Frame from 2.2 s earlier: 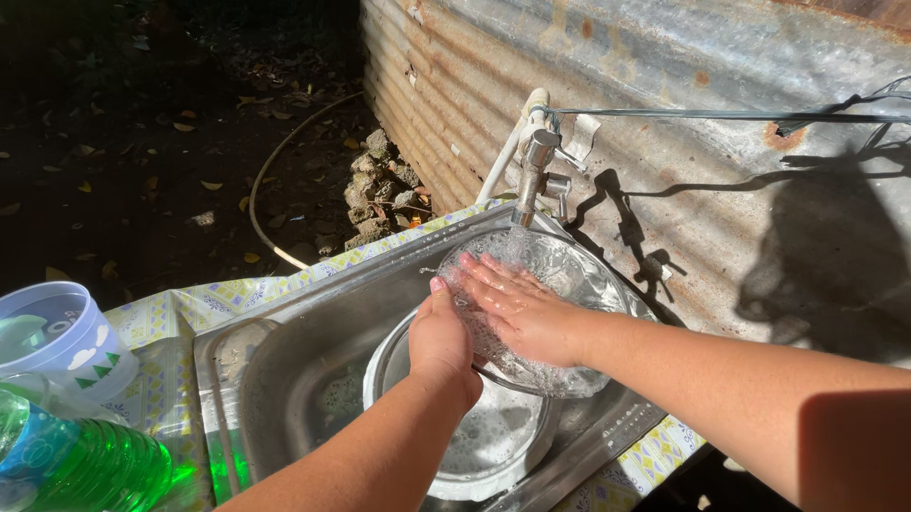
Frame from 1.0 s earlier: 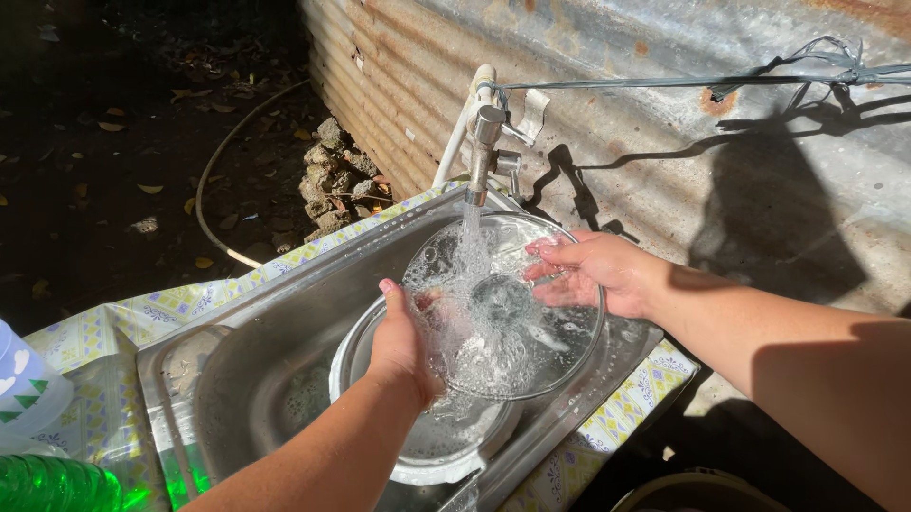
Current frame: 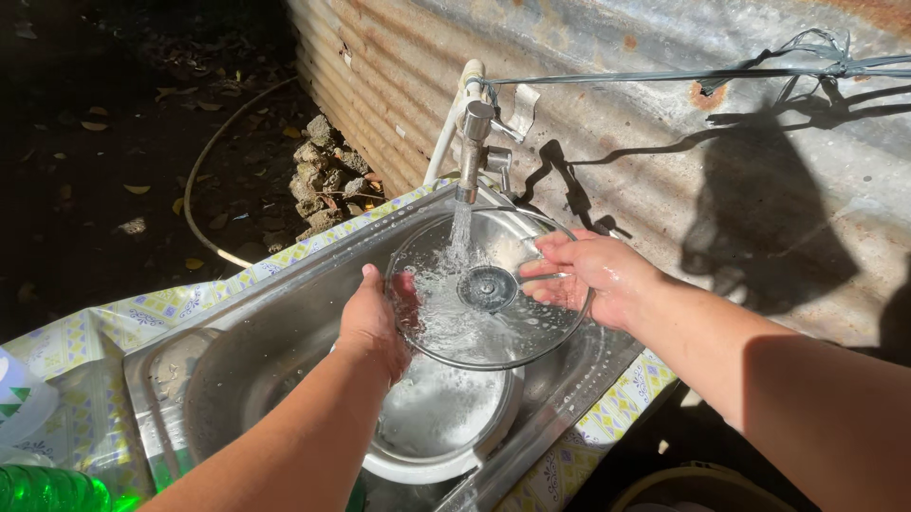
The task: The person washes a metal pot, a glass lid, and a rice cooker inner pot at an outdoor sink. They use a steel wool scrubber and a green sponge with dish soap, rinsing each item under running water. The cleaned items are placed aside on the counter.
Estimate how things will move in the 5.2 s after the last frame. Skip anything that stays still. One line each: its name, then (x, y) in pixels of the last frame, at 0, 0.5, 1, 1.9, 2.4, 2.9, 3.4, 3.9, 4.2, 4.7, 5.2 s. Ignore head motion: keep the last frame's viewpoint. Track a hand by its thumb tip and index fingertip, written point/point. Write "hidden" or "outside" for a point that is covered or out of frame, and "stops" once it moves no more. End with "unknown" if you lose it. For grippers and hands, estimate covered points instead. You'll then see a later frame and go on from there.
glass pot lid with black knob: (488, 289) (464, 297) (469, 297) (459, 320) (449, 326) (444, 305) (462, 292) (453, 287) (452, 281) (452, 283) (428, 281)
left hand: (370, 265)/(404, 274) (379, 256)/(386, 276) (382, 286)/(389, 295) (363, 307)/(377, 323) (366, 296)/(371, 315) (331, 325)/(380, 331) (387, 301)/(399, 296) (349, 294)/(353, 276) (362, 275)/(381, 281) (380, 281)/(384, 297) (341, 288)/(362, 309)
right hand: (552, 249)/(544, 245) (537, 252)/(512, 271) (543, 232)/(515, 256) (521, 268)/(507, 272) (511, 306)/(503, 289) (490, 268)/(477, 250) (531, 294)/(502, 278) (534, 273)/(534, 252) (538, 267)/(523, 270) (507, 270)/(523, 272) (490, 270)/(501, 264)

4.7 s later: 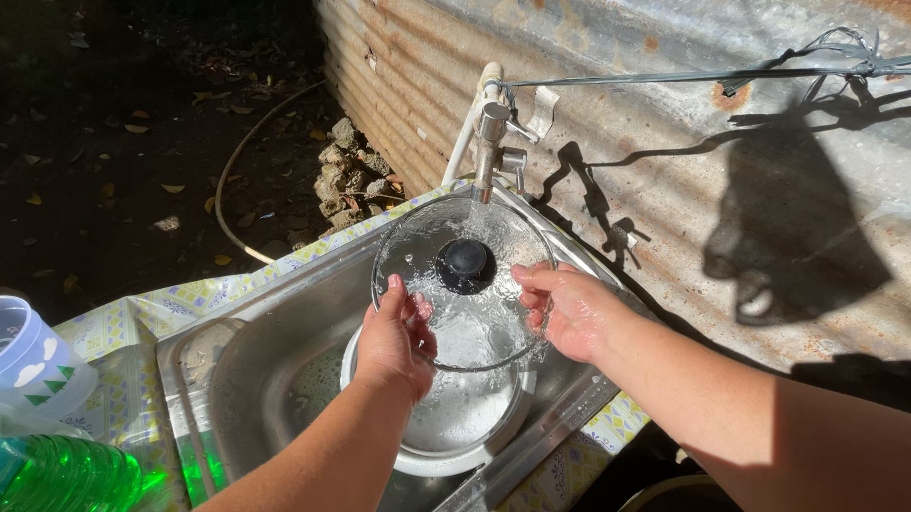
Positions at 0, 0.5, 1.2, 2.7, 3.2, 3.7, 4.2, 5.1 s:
glass pot lid with black knob: (464, 280) (441, 278) (441, 276) (444, 273) (439, 283) (484, 303) (443, 308) (461, 319)
left hand: (394, 277)/(398, 292) (356, 282)/(377, 304) (355, 280)/(375, 301) (363, 279)/(380, 298) (360, 280)/(372, 306) (405, 280)/(411, 294) (337, 291)/(361, 318) (404, 245)/(399, 267)
right hand: (519, 268)/(535, 270) (502, 268)/(513, 262) (500, 258)/(509, 270) (502, 254)/(498, 267) (506, 266)/(505, 275) (566, 254)/(558, 290) (509, 276)/(479, 265) (515, 275)/(509, 274)

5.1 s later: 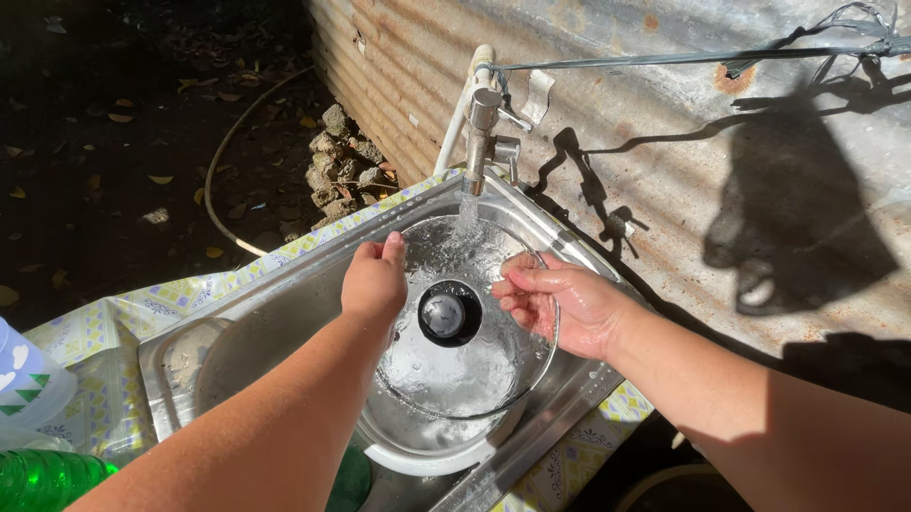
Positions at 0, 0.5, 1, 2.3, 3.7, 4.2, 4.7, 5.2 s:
glass pot lid with black knob: (457, 316) (432, 267) (455, 247) (467, 236) (450, 265) (443, 269) (472, 275) (513, 279)
left hand: (396, 240)/(391, 262) (341, 221)/(376, 241) (396, 258)/(393, 245) (399, 248)/(415, 241) (378, 276)/(393, 263) (368, 285)/(384, 272) (400, 276)/(420, 266) (408, 261)/(447, 262)
right hand: (512, 270)/(506, 269) (457, 291)/(444, 266) (497, 310)/(470, 269) (457, 329)/(430, 255) (469, 318)/(462, 290) (466, 337)/(447, 305) (487, 256)/(509, 212) (449, 306)/(421, 256)

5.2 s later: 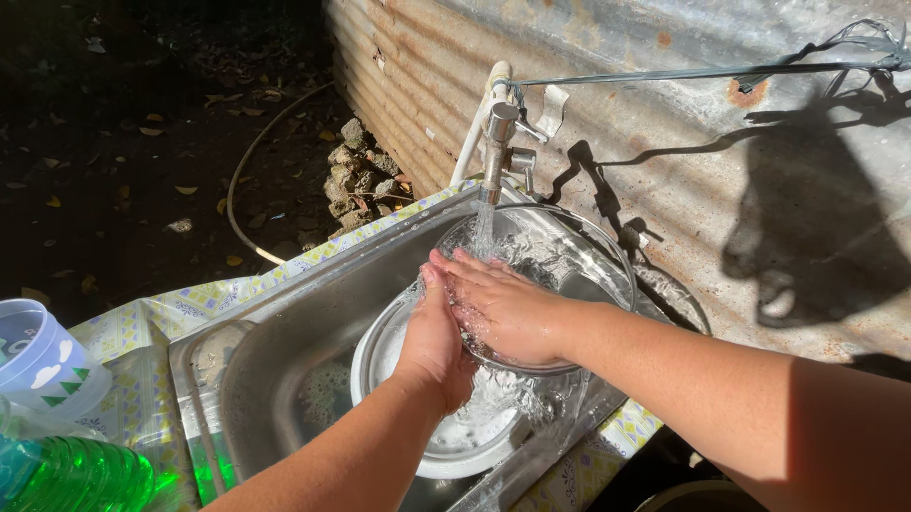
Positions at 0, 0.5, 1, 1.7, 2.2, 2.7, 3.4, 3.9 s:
glass pot lid with black knob: (530, 287) (480, 277) (492, 293) (510, 270) (506, 276) (505, 292) (500, 304) (492, 309)
left hand: (428, 268)/(464, 270) (393, 276)/(416, 266) (442, 311)/(432, 292) (430, 275)/(435, 284) (430, 302)/(433, 293) (434, 289)/(430, 283) (439, 289)/(434, 289) (468, 294)/(417, 249)
right hand: (466, 313)/(440, 264) (477, 358)/(451, 345) (553, 270)/(542, 271) (576, 260)/(570, 257) (575, 266)/(569, 262) (575, 276)/(563, 272) (568, 285)/(557, 284) (556, 292)/(539, 285)

